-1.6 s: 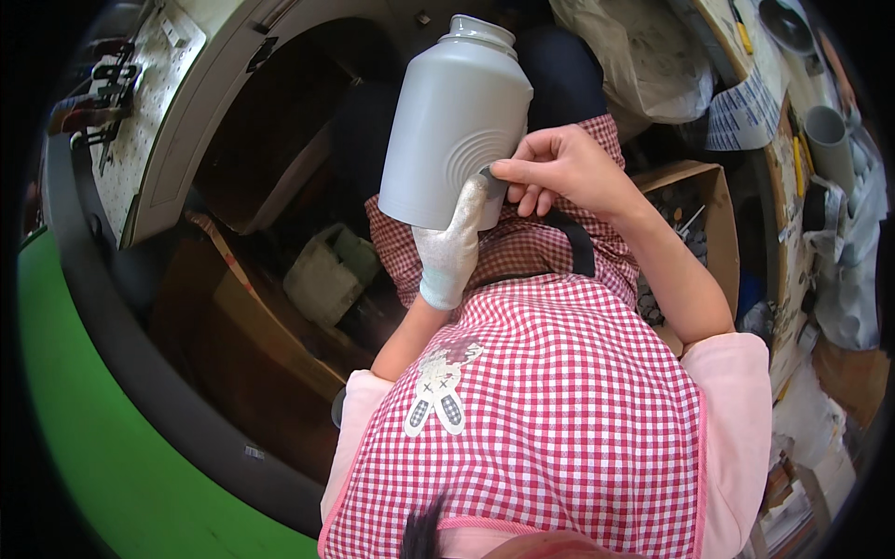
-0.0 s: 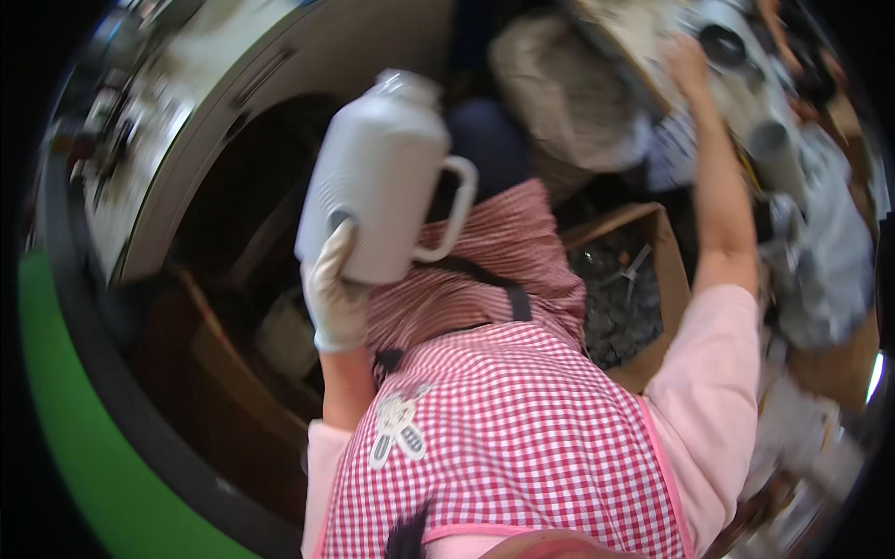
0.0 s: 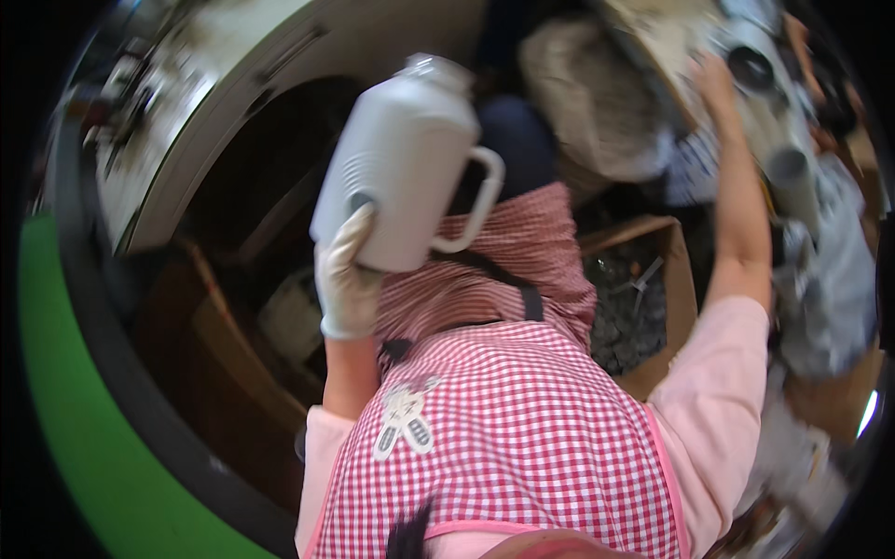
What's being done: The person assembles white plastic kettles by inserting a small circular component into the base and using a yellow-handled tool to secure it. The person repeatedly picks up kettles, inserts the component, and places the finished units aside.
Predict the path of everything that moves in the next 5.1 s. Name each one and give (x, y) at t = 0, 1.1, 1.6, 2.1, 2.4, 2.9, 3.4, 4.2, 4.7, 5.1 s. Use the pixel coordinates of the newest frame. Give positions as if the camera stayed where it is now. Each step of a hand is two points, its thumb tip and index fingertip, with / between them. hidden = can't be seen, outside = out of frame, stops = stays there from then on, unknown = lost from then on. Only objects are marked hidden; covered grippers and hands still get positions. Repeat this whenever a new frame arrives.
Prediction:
white plastic kettle body: (399, 168) (377, 190) (389, 172) (424, 172) (433, 140) (432, 148) hidden (97, 119) hidden hidden
yellow-handled knife: hidden (390, 215) (462, 204) (529, 196) (556, 126) (620, 95) (712, 87) stops
small dark gray disc: (361, 205) (387, 186) (417, 170) (392, 221) (386, 185) (445, 213) hidden hidden hidden hidden
left hand: (388, 234)/(379, 207) (369, 210)/(383, 190) (412, 195)/(420, 191) (386, 222)/(379, 193) (385, 174)/(380, 157) (389, 206)/(378, 172) unknown
right hand: (692, 61)/(697, 54) (444, 216)/(399, 187) (474, 218)/(420, 184) (532, 101)/(508, 93) (521, 101)/(524, 75) (614, 24)/(591, 31) (633, 43)/(636, 31) (527, 111)/(521, 107) (646, 150)/(622, 130) (625, 123)/(599, 115)

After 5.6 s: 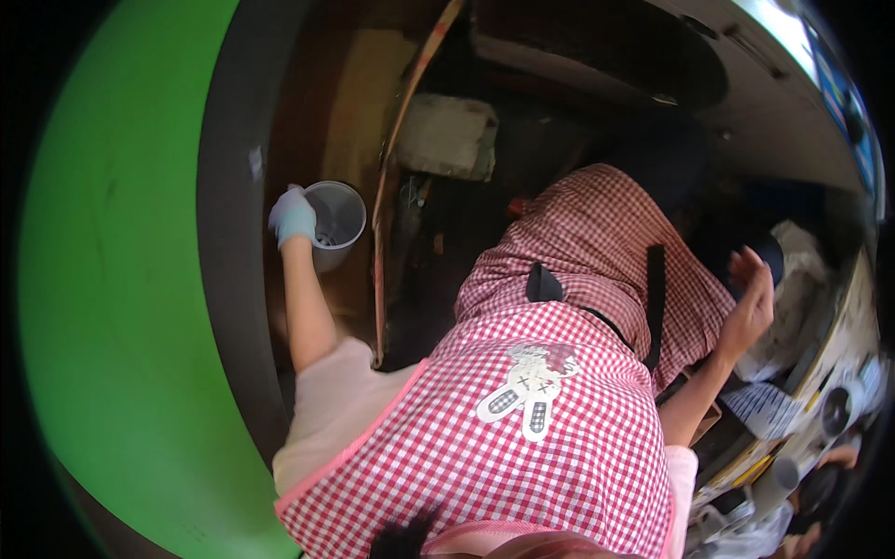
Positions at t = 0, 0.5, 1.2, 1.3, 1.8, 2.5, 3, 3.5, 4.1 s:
white plastic kettle body: (330, 224) (718, 266) (778, 364) (847, 405) (713, 215) (625, 164) (653, 25) outside hidden
yellow-handled knife: (821, 359) (821, 359) (829, 350) (837, 358) (706, 248) (646, 312) (747, 282) (826, 356) (826, 364)
white plastic sprue stem: hidden (778, 156) (647, 133) (648, 107) (610, 232) (610, 287) (620, 82) (561, 65) hidden
left hand: (299, 203)/(295, 192) (627, 271)/(674, 246) (676, 176)/(659, 171) (701, 165)/(658, 138) (623, 259)/(652, 202) (622, 265)/(626, 246) (636, 112)/(620, 36) (567, 27)/outside outside
right hand: (761, 261)/(745, 243) (747, 253)/(701, 205) (823, 357)/(825, 360) (832, 357)/(830, 360) (705, 265)/(725, 250) (646, 268)/(629, 316) (764, 239)/(740, 240) (817, 354)/(821, 361) (749, 291)/(750, 297)

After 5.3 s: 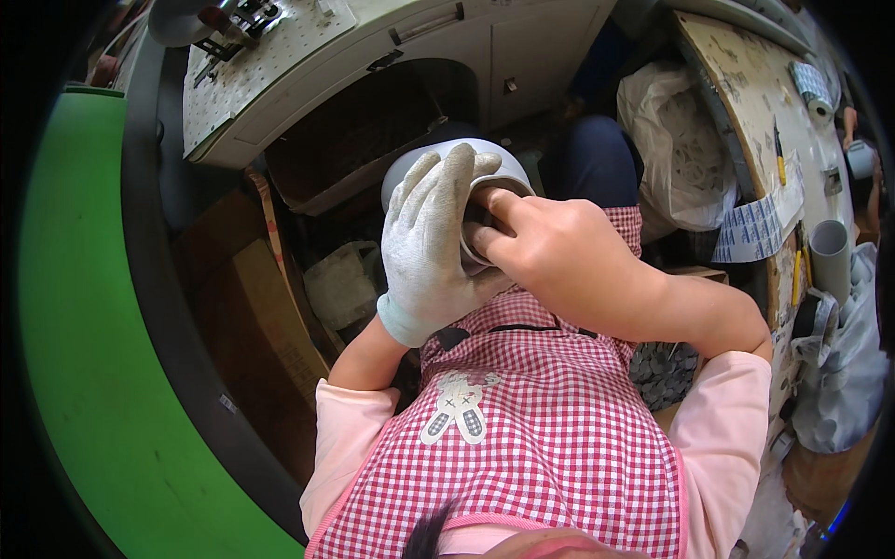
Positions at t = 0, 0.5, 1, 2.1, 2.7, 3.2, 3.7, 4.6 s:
white plastic kettle body: (185, 20) (185, 20) (185, 20) outside hidden hidden hidden hidden
white plastic kettle body: (454, 189) (473, 187) (459, 156) (546, 203) (540, 206) (514, 187) (512, 182) (502, 182)
left hand: (519, 251)/(465, 144) (516, 245)/(458, 130) (369, 189)/(405, 160) (481, 230)/(508, 202) (475, 230)/(500, 206) (452, 223)/(468, 198) (454, 216)/(476, 196) (495, 228)/(501, 207)
right hand: (508, 255)/(485, 231) (492, 260)/(500, 235) (547, 40)/(545, 47) outside outside (695, 220)/(690, 231) (648, 307)/(651, 302) (535, 215)/(529, 194)

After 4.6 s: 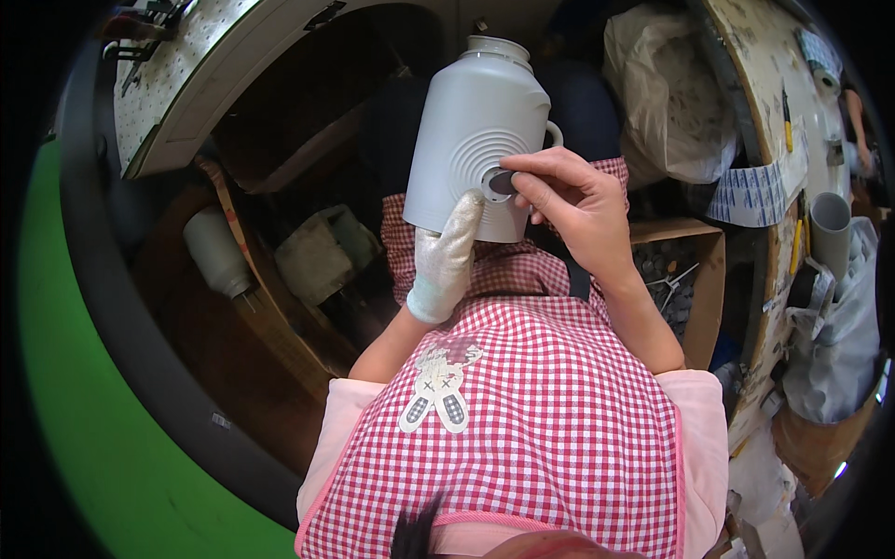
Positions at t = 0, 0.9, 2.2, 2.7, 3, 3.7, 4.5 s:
white plastic kettle body: (475, 143) (482, 147) (460, 135) (434, 125) (440, 119) (451, 128) (507, 138)
yellow-handled knife: (786, 122) (786, 122) (786, 122) (777, 86) (789, 114) (755, 112) (645, 120)
small dark gray disc: (502, 182) (511, 203) (427, 166) (412, 147) (435, 138) (469, 132) (476, 177)
left hand: (470, 199)/(476, 171) (489, 210)/(475, 180) (442, 169)/(430, 137) (389, 163)/(398, 140) (412, 163)/(424, 138) (440, 153)/(452, 132) (467, 183)/(464, 151)
right hand: (517, 185)/(509, 158) (519, 193)/(531, 204) (515, 134)/(537, 116) (775, 91)/(781, 93) (788, 87)/(787, 85) (530, 180)/(483, 138) (667, 59)/(615, 46)

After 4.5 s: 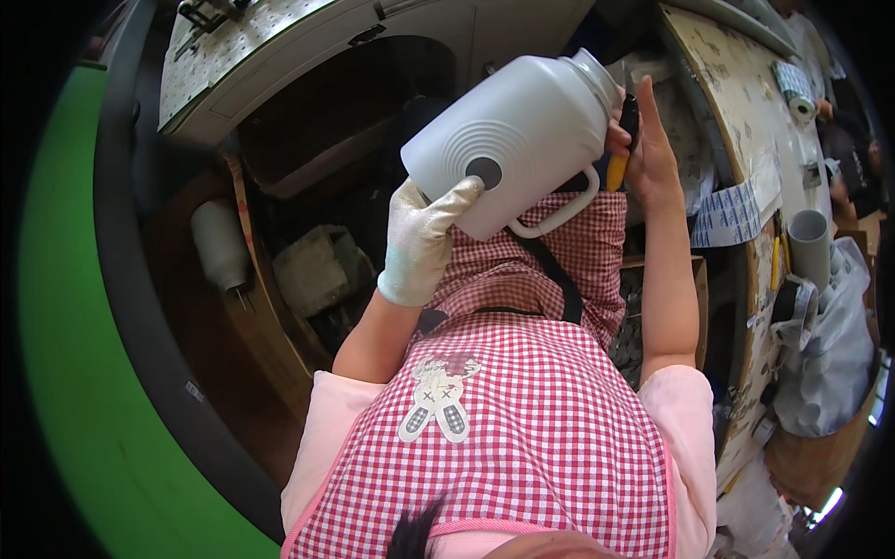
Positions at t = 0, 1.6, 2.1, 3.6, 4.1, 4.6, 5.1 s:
white plastic kettle body: (510, 144) outside outside outside stops
white plastic kettle body: (220, 245) (220, 245) (220, 245) (210, 253) (450, 182) (512, 238) (390, 154)
yellow-handled knife: (624, 140) (756, 136) (756, 136) (756, 136) (756, 136) (743, 122) (631, 117)
white plastic sprue stem: (240, 299) (240, 299) hidden hidden (308, 136) (361, 202) (382, 242)
left hand: (476, 172)/(474, 155) (154, 5)/(150, 14) (161, 10)/(159, 18) (224, 304)/(228, 296) (363, 174)/(352, 151) (463, 211)/(459, 187) (431, 202)/(388, 164)
right hand: (639, 84)/(601, 82) (590, 120)/(589, 106) (567, 119)/(569, 105) (594, 133)/(575, 140) (499, 200)/(486, 143) (748, 126)/(747, 124) (646, 115)/(620, 106)

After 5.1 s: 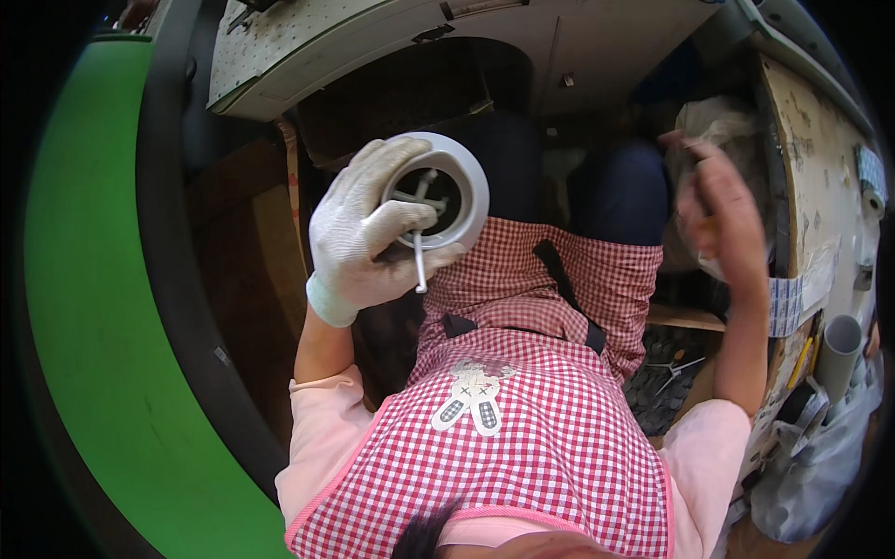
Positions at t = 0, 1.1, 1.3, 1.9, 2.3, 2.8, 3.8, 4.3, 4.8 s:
white plastic kettle body: (431, 193) (434, 225) (415, 169) (370, 133) (419, 173) (476, 205) (506, 206) (559, 170) (548, 202)
yellow-handled knife: (699, 189) (529, 330) (487, 294) (821, 213) (820, 239) stops
white plastic sprue stem: (420, 256) (493, 333) (455, 223) (282, 178) hidden hidden hidden hidden hidden
left hand: (463, 249)/(424, 209) (499, 286)/(486, 282) (473, 215)/(433, 181) (329, 137)/(300, 141) (345, 156)/(341, 158) (516, 271)/(431, 135) (522, 259)/(465, 150) (480, 189)/(517, 165) (486, 240)/(525, 206)
right hand: (716, 188)/(692, 169) (501, 296)/(508, 329) (485, 246)/(479, 287) (819, 217)/(827, 218) (724, 215)/(729, 213) (720, 209)/(714, 168) (519, 265)/(536, 238) (680, 91)/(671, 83) outside

